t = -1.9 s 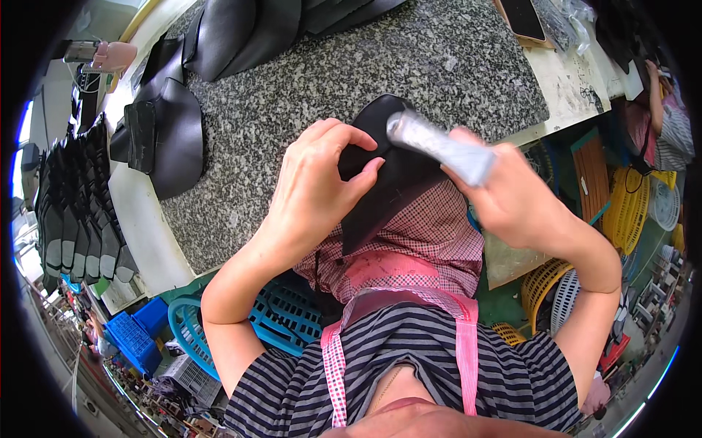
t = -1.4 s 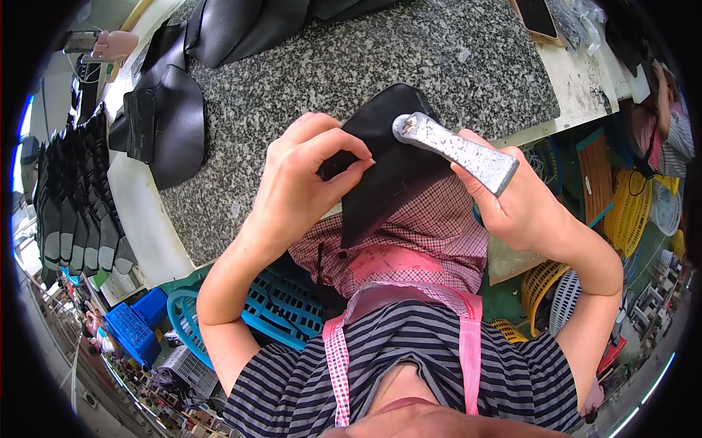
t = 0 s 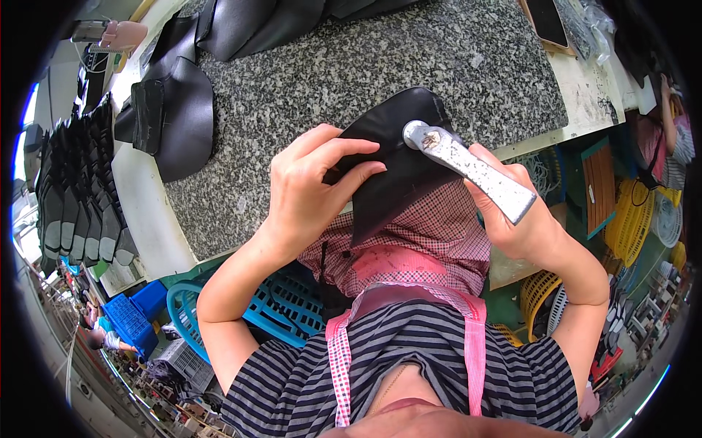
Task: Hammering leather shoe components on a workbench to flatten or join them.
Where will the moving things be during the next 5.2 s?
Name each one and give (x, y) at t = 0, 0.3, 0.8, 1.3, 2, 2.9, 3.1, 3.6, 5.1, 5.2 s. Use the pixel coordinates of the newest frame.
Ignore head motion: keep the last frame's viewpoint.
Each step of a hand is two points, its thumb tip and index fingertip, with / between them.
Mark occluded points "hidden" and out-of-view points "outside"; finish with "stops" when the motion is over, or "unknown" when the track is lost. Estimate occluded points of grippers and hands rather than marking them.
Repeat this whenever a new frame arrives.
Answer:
black leather shoe upper: (395, 162) (398, 161) (398, 165) (429, 136) (444, 138) (439, 137) (446, 138) (439, 134) (449, 126) (448, 127)
steel hammer with wooden handle: (476, 171) (476, 164) (494, 163) (566, 114) (490, 130) (505, 124) (481, 136) (482, 128) (468, 186) (470, 186)
left hand: (371, 163)/(370, 143) (377, 161)/(372, 141) (374, 162)/(371, 143) (376, 131)/(375, 121) (393, 141)/(396, 123) (399, 139)/(392, 122) (398, 136)/(391, 121) (385, 138)/(386, 120) (390, 149)/(392, 134) (388, 145)/(392, 134)
right hand: (462, 191)/(457, 150) (467, 187)/(458, 149) (478, 187)/(475, 160) (559, 137)/(533, 107) (481, 142)/(468, 123) (500, 148)/(497, 132) (478, 155)/(456, 135) (476, 145)/(455, 122) (472, 194)/(479, 181) (474, 200)/(481, 185)

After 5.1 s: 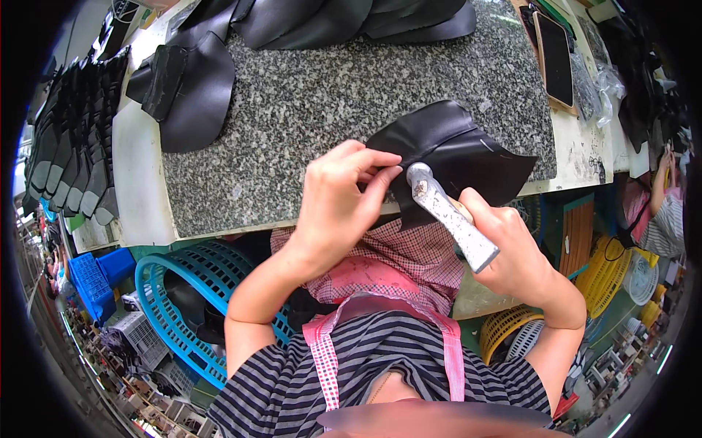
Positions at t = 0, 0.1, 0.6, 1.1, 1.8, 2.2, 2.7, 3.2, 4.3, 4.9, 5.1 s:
black leather shoe upper: (448, 160) (447, 161) (448, 161) (446, 162) (438, 166) (446, 161) (428, 172) (412, 171) (463, 249) (435, 275) (436, 274)
steel hammer with wooden handle: (454, 217) (456, 217) (463, 206) (464, 203) (483, 177) (473, 202) (496, 184) (502, 92) (443, 59) stops
left hand: (390, 169)/(395, 157) (389, 166)/(395, 157) (390, 165)/(395, 156) (383, 164)/(385, 151) (381, 162)/(381, 150) (369, 155)/(375, 148) (368, 157)/(371, 135) (359, 124)/(355, 108) (460, 218)/(453, 224) (452, 284)/(450, 249) (453, 264)/(442, 249)
right hand: (456, 225)/(465, 214) (457, 230)/(466, 218) (460, 231)/(452, 211) (461, 225)/(455, 200) (475, 199)/(468, 166) (453, 220)/(451, 204) (476, 211)/(465, 189) (502, 98)/(516, 103) (479, 259)/(479, 240) (464, 261)/(459, 256) (466, 257)/(462, 253)

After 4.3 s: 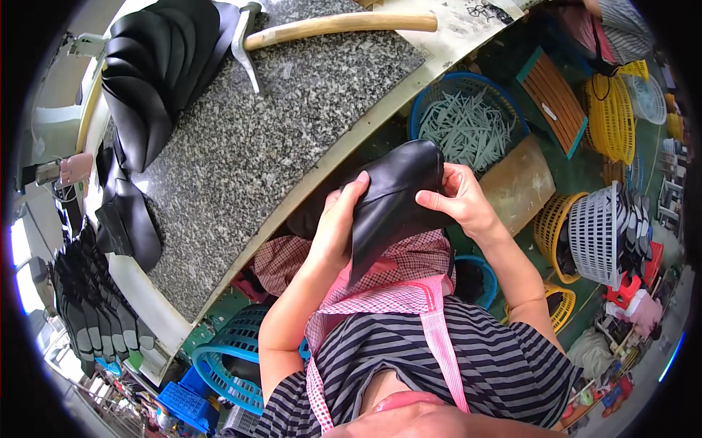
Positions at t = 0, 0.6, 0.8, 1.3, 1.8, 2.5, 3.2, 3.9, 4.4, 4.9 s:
black leather shoe upper: (395, 199) (391, 239) (392, 237) (392, 233) (393, 237) (387, 245) (380, 251) (381, 250) (383, 245) (380, 241)
left hand: (365, 175)/(376, 181) (407, 239)/(395, 205) (397, 219)/(387, 210) (379, 208)/(377, 195) (374, 209)/(378, 209) (375, 219)/(380, 226) (373, 223)/(376, 221) (380, 227)/(377, 219) (355, 217)/(361, 220) (347, 221)/(330, 208)
right hand: (416, 198)/(408, 179) (412, 208)/(408, 205) (412, 202)/(408, 200) (410, 201)/(407, 197) (410, 209)/(416, 195) (410, 202)/(415, 203) (407, 218)/(408, 214) (406, 214)/(403, 199) (408, 207)/(404, 201) (418, 216)/(425, 203)

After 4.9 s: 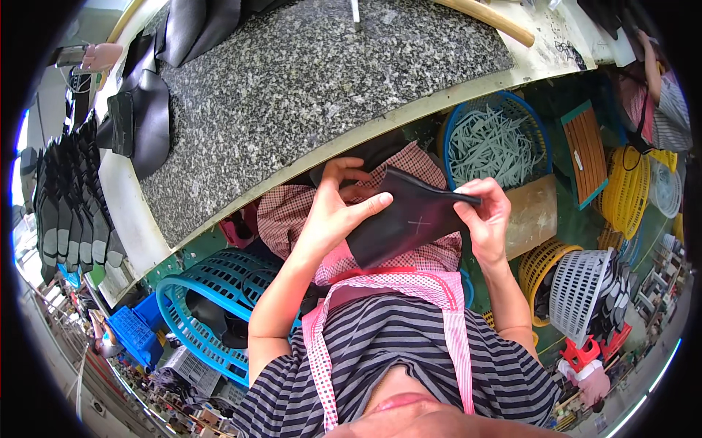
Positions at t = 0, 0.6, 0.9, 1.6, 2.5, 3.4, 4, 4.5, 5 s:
black leather shoe upper: (408, 217) (392, 212) (304, 146) (306, 114) (314, 118) (324, 117) (335, 121) (317, 137) (326, 129)
steel hammer with wooden handle: (469, 9) (469, 9) (469, 9) (469, 9) (469, 9) (469, 9) (469, 9) (469, 9) outside
left hand: (383, 186)/(366, 167) (372, 192)/(375, 170) (325, 107)/(333, 124) (359, 89)/(354, 101) (370, 94)/(364, 98) (367, 87)/(371, 87) (361, 91)/(376, 89) (300, 99)/(305, 81) (261, 133)/(246, 150)
right hand: (452, 204)/(464, 194) (422, 176)/(431, 161) (357, 110)/(337, 100) (380, 88)/(370, 68) (387, 75)/(376, 61) (387, 77)/(388, 65) (390, 72)/(391, 66) (339, 54)/(326, 53) outside

